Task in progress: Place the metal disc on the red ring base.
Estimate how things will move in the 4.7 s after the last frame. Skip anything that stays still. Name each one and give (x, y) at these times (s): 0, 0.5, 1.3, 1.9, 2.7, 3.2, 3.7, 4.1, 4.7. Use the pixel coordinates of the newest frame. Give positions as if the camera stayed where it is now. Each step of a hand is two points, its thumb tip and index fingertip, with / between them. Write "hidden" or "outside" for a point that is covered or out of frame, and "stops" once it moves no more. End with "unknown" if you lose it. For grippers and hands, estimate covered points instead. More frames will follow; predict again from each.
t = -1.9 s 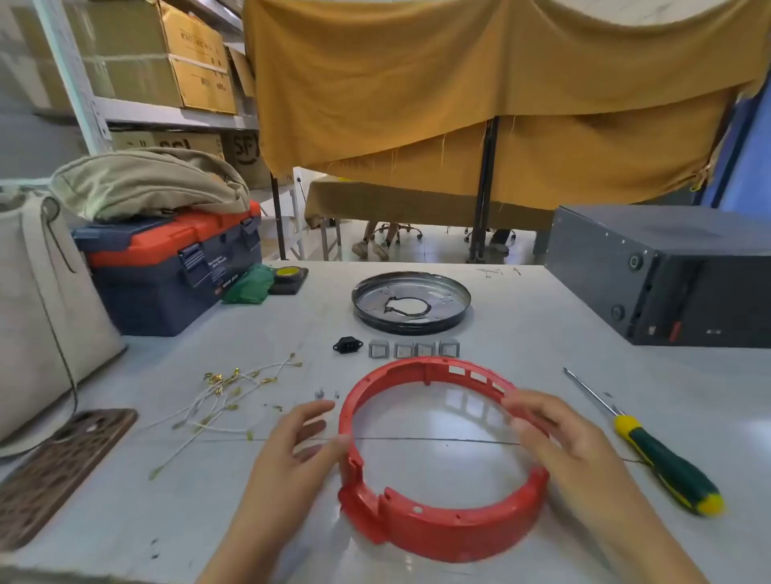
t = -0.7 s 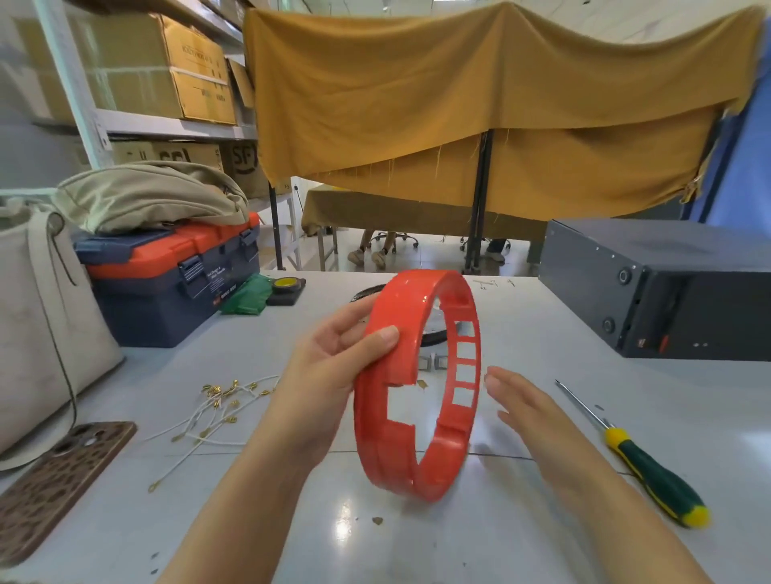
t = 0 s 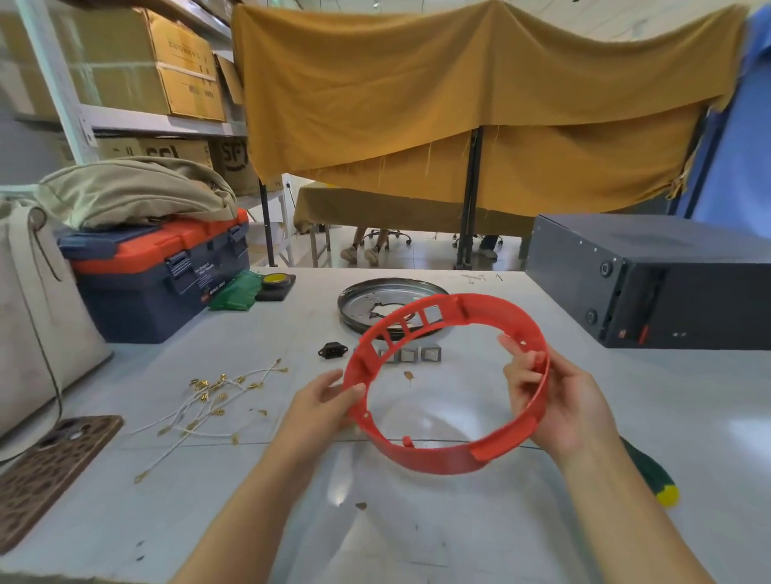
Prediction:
red plastic ring base: (447, 383) (425, 424) (411, 448) (407, 425) (399, 413) (394, 402) (333, 465) stops
perforated metal disc: (393, 305) (393, 305) (393, 305) (393, 305) (387, 299) (386, 296) (367, 268) (368, 292) (405, 401)
left hand: (362, 389)/(358, 373) (335, 386)/(346, 392) (342, 375)/(347, 363) (332, 376)/(329, 378) (355, 359)/(367, 352) (354, 346)/(358, 349) (301, 298)/(301, 302) (298, 314)/(300, 312) (304, 375)/(308, 387)
right hand: (530, 341)/(491, 337) (486, 382)/(471, 381) (451, 378)/(447, 368) (476, 371)/(452, 358) (415, 326)/(402, 322) (410, 318)/(409, 318) (430, 323)/(427, 324) (450, 346)/(437, 339) (483, 355)/(476, 342)

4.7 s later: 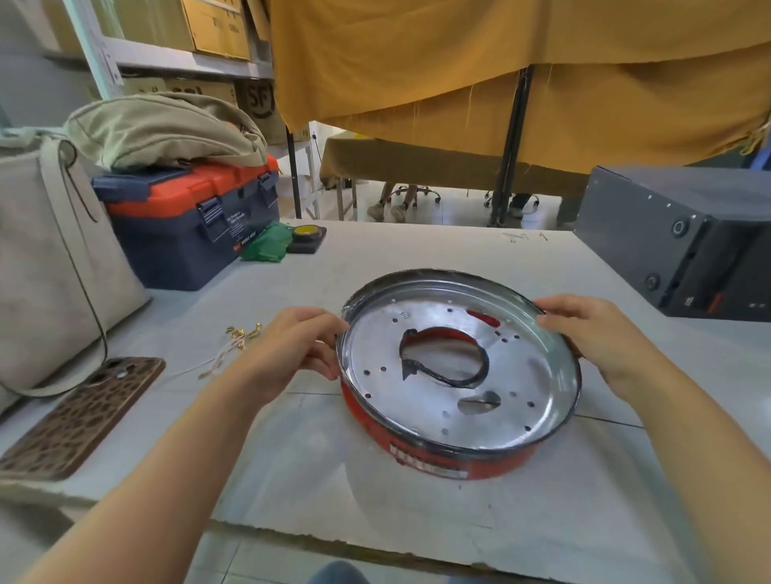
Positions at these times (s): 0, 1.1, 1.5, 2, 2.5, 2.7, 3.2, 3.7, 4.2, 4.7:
perforated metal disc: (455, 361) (464, 376) (459, 374) (456, 372) stops
left hand: (342, 328)/(347, 341) (370, 317)/(382, 298) (364, 318)/(383, 300) (360, 318)/(380, 298) (362, 315)/(382, 297) (363, 315)/(381, 295) (364, 315)/(382, 297) (364, 314)/(382, 296) (363, 313)/(380, 294) (270, 314)/(282, 311)
right hand: (535, 317)/(527, 303) (440, 329)/(435, 330) (416, 375)/(429, 389) (412, 377)/(422, 389) (412, 376)/(422, 387) (413, 376)/(423, 388) (413, 377)/(422, 389) (422, 372)/(425, 378) (423, 376)/(428, 384) (431, 373)/(435, 382)

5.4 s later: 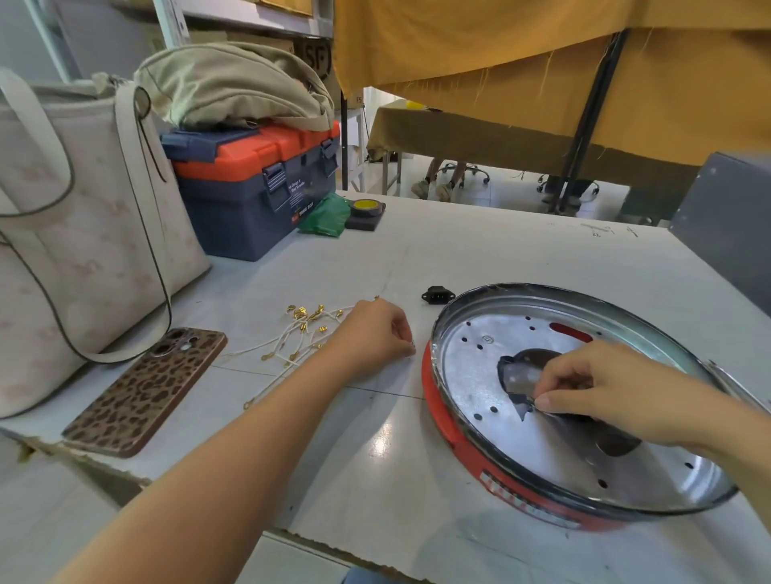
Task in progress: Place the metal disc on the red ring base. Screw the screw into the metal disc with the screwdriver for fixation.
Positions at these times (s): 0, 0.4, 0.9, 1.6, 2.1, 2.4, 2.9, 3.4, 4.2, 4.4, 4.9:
slim silver screwdriver: hidden hidden hidden hidden hidden outside outside (605, 354) (611, 377) stops
left hand: (411, 346)/(409, 345) (391, 330)/(392, 332) (444, 297)/(456, 300) (540, 374)/(562, 383) (540, 371)/(559, 384) (539, 369)/(559, 384) (529, 370)/(552, 378) (509, 405)/(522, 410) (501, 430)/(507, 433) (502, 434)/(506, 432) (497, 436)/(506, 438)
right hand: (530, 399)/(540, 415) (530, 400)/(538, 414) (560, 372)/(558, 383) outside outside outside (751, 306)/(743, 305) (598, 329)/(558, 364) (594, 368)/(559, 396) (585, 366)/(556, 395) (584, 363)/(552, 393)

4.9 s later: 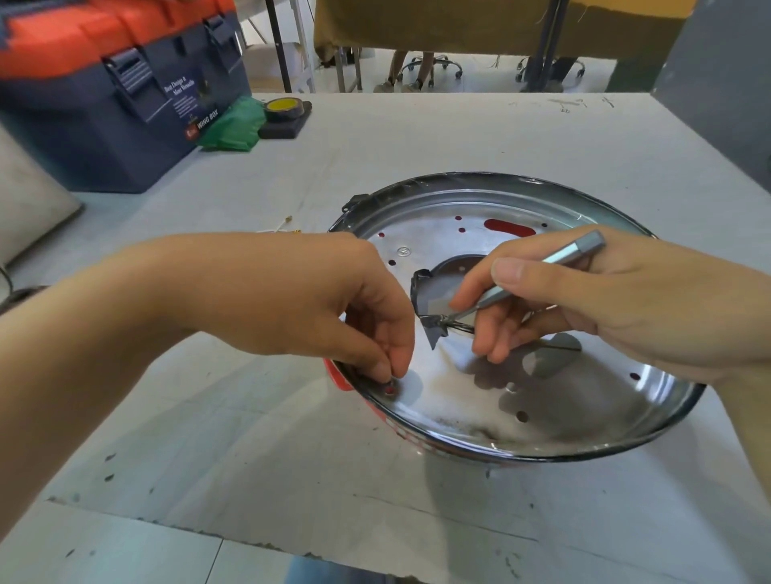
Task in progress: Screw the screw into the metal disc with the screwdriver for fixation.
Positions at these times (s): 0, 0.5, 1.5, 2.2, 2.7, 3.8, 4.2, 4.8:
slim silver screwdriver: (528, 277) (529, 279) (529, 284) (448, 304) (427, 312) (403, 330) stops
small screw: (390, 387) (391, 391) hidden (392, 394) (390, 395) (377, 405) stops
left hand: (394, 375)/(404, 376) (396, 380)/(410, 381) (405, 389)/(404, 378) (398, 390)/(408, 377) (404, 390)/(402, 377) (390, 318)/(399, 355) (385, 322)/(397, 354) (382, 324)/(394, 356)
right hand: (496, 266)/(459, 313) (499, 270)/(457, 314) (493, 283)/(469, 318) (413, 324)/(419, 341) (396, 338)/(413, 332) (338, 334)/(419, 336) (357, 347)/(405, 343) (366, 350)/(397, 351)

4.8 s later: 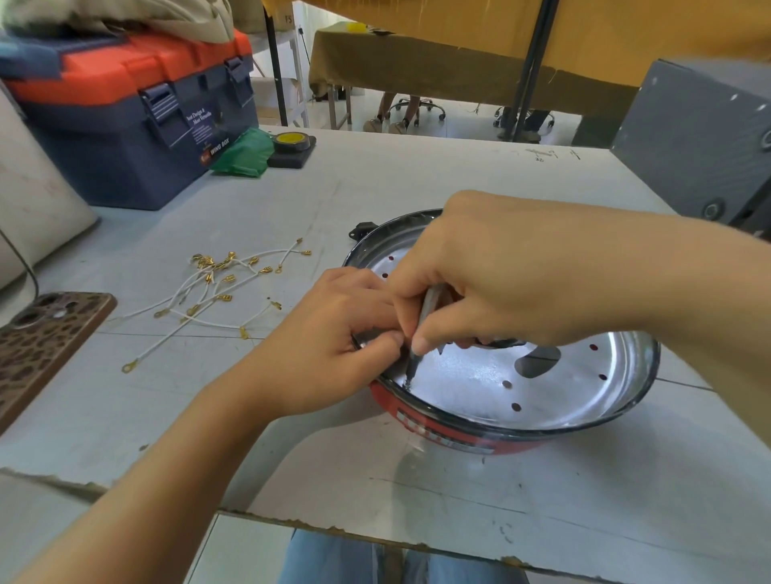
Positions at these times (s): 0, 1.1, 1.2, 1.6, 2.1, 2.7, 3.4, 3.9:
slim silver screwdriver: (425, 325) (428, 331) (428, 331) (420, 347) (430, 328) (431, 319) (440, 322) (444, 323)
left hand: (398, 330)/(407, 358) (393, 327)/(404, 360) (392, 328)/(395, 355) (400, 325)/(404, 358) (393, 326)/(425, 337) (376, 305)/(411, 294) (371, 305)/(407, 290) (354, 273)/(378, 240)

